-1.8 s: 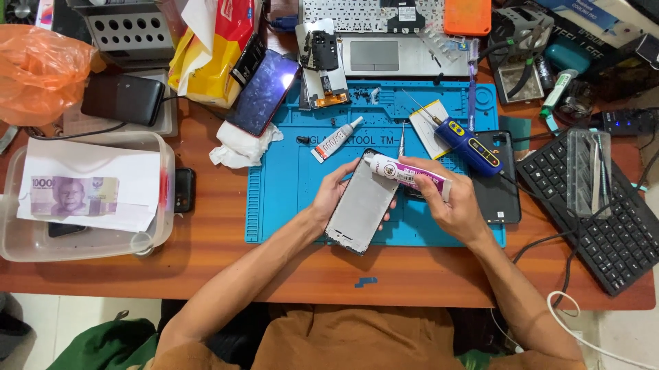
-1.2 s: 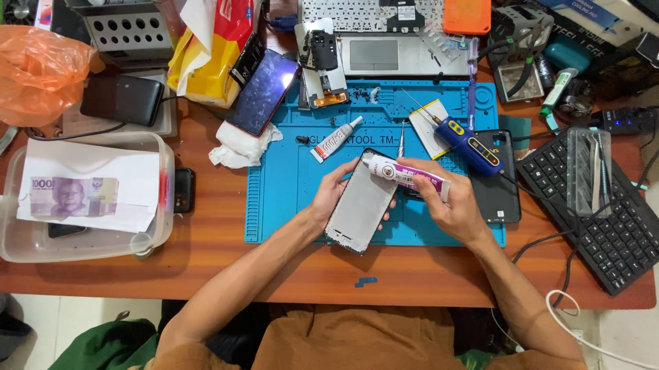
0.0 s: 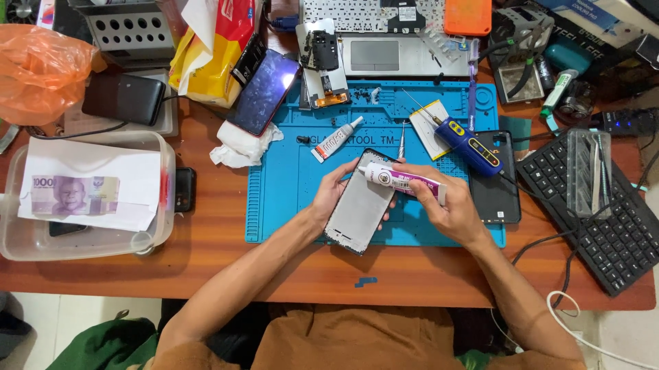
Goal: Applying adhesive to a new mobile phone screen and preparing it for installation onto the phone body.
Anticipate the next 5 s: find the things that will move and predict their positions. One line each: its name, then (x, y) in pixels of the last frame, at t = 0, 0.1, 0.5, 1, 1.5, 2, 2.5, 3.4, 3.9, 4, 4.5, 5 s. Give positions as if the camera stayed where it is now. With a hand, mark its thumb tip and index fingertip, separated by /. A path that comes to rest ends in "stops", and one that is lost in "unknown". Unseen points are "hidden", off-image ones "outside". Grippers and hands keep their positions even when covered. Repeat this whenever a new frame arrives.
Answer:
purple and white adhesive tube: (403, 181) (403, 181) (402, 181) (403, 181) (406, 178) (403, 181) (400, 185) (398, 187) (395, 188) (395, 189) (394, 192) (391, 195)
right hand: (412, 179)/(395, 168) (413, 181)/(395, 171) (414, 181)/(395, 169) (412, 181)/(396, 169) (415, 177)/(400, 165) (412, 180)/(396, 168) (410, 186)/(394, 173) (407, 188)/(392, 173) (406, 191)/(390, 177) (405, 190)/(390, 177) (404, 192)/(387, 179) (400, 196)/(384, 182)

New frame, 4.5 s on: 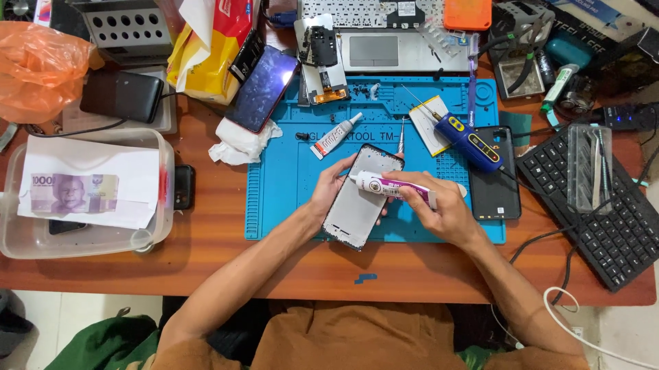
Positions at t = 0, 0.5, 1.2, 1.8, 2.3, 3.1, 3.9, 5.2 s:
purple and white adhesive tube: (393, 188) (391, 191) (389, 194) (388, 195) (387, 194) (386, 195) (386, 195) (384, 200)
left hand: (358, 157)/(392, 176) (358, 157)/(389, 174) (358, 155)/(387, 172) (360, 155)/(385, 171) (358, 155)/(385, 171) (358, 154)/(386, 170) (357, 153)/(386, 171) (358, 152)/(380, 163)
right hand: (404, 188)/(386, 175) (400, 192)/(384, 178) (398, 195)/(381, 181) (398, 197)/(381, 185) (397, 197)/(380, 186) (397, 198)/(381, 185) (397, 199)/(380, 187) (394, 204)/(377, 189)

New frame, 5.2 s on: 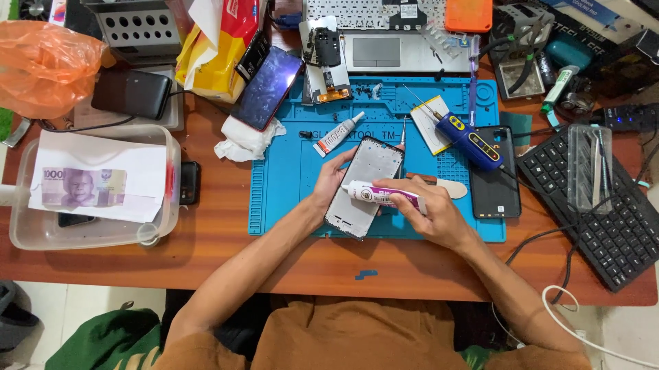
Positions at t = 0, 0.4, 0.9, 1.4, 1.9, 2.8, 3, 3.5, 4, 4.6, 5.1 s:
purple and white adhesive tube: (385, 196) (384, 199) (383, 200) (382, 199) (382, 198) (378, 206) (378, 206) (375, 212) (378, 206) stops
left hand: (359, 149)/(381, 160) (353, 148)/(372, 160) (356, 147)/(375, 159) (351, 146)/(370, 158) (348, 147)/(369, 158) (348, 146)/(365, 153) (349, 147)/(366, 154) stops
right hand: (395, 199)/(378, 185) (393, 200)/(377, 187) (392, 201)/(374, 188) (391, 200)/(374, 187) (391, 200)/(375, 188) (387, 207)/(369, 195) (387, 206)/(369, 195) (384, 213)/(366, 202) (387, 207)/(369, 196) stops

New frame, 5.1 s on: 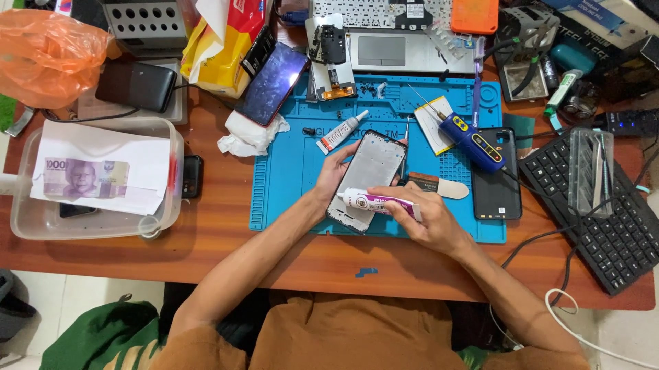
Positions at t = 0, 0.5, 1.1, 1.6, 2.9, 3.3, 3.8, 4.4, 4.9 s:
purple and white adhesive tube: (381, 203) (377, 210) (378, 207) (374, 211) (373, 214) (372, 214) (374, 212) stops
left hand: (354, 143)/(372, 155) (362, 138)/(386, 151) (362, 139)/(383, 148) (363, 139)/(385, 149) (367, 138)/(393, 150) (366, 138)/(395, 151) (367, 138)/(398, 153) (367, 137)/(397, 152) (364, 139)/(388, 149)
right hand: (389, 206)/(372, 192) (386, 211)/(368, 201) (387, 210)/(369, 197) (384, 213)/(367, 202) (383, 215)/(364, 203) (383, 214)/(364, 202) (384, 214)/(365, 203) stops

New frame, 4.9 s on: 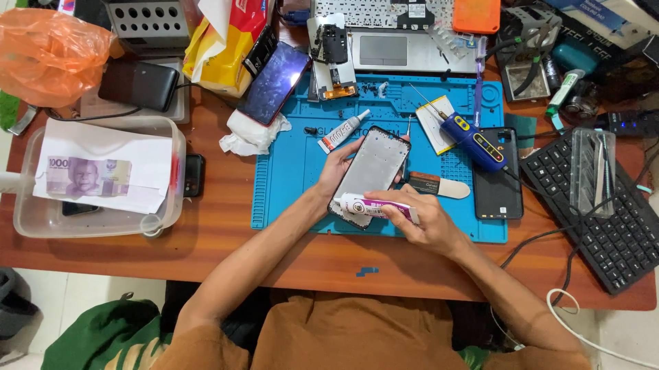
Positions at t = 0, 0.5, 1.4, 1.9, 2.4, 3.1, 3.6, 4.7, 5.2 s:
purple and white adhesive tube: (378, 208) (393, 191) (438, 142) (437, 141) (434, 136) (413, 151) (401, 171) stops
small black tube cap: (311, 131) (311, 131) (311, 131) (313, 130) (315, 129) (335, 125) (342, 134) (353, 144) (351, 146)
left hand: (365, 138)/(389, 149) (354, 143)/(373, 146) (369, 145)/(358, 129) (333, 124)/(336, 121) (311, 130)/(316, 126) (338, 129)/(345, 117) (347, 132)/(358, 133) (351, 147)/(360, 143) (350, 147)/(359, 144)
right hand: (387, 210)/(370, 199) (401, 189)/(387, 177) (482, 137)/(435, 122) (481, 136)/(435, 121) (456, 141)/(435, 120) (412, 174)/(406, 147) (400, 179)/(393, 158) stops

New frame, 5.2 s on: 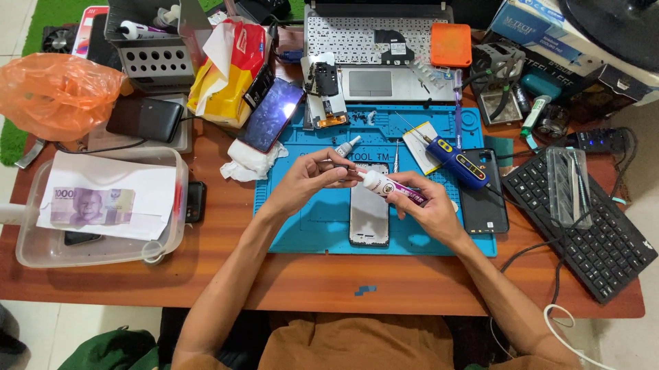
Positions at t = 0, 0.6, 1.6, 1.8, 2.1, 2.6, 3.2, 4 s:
small black tube cap: (345, 169) (345, 170) (349, 178) (351, 179) (356, 179) (352, 174) hidden hidden
left hand: (343, 170)/(352, 167) (344, 172)/(353, 168) (359, 188)/(366, 169) (357, 178)/(355, 192) (358, 183)/(356, 190) (353, 170)/(346, 193) (351, 166)/(340, 191) (347, 164)/(337, 188)
right hand: (393, 195)/(386, 177) (392, 196)/(385, 178) (385, 200)/(380, 178) (386, 200)/(382, 180) (395, 198)/(385, 191) (384, 208)/(391, 183) (396, 194)/(394, 166) (389, 202)/(393, 175)

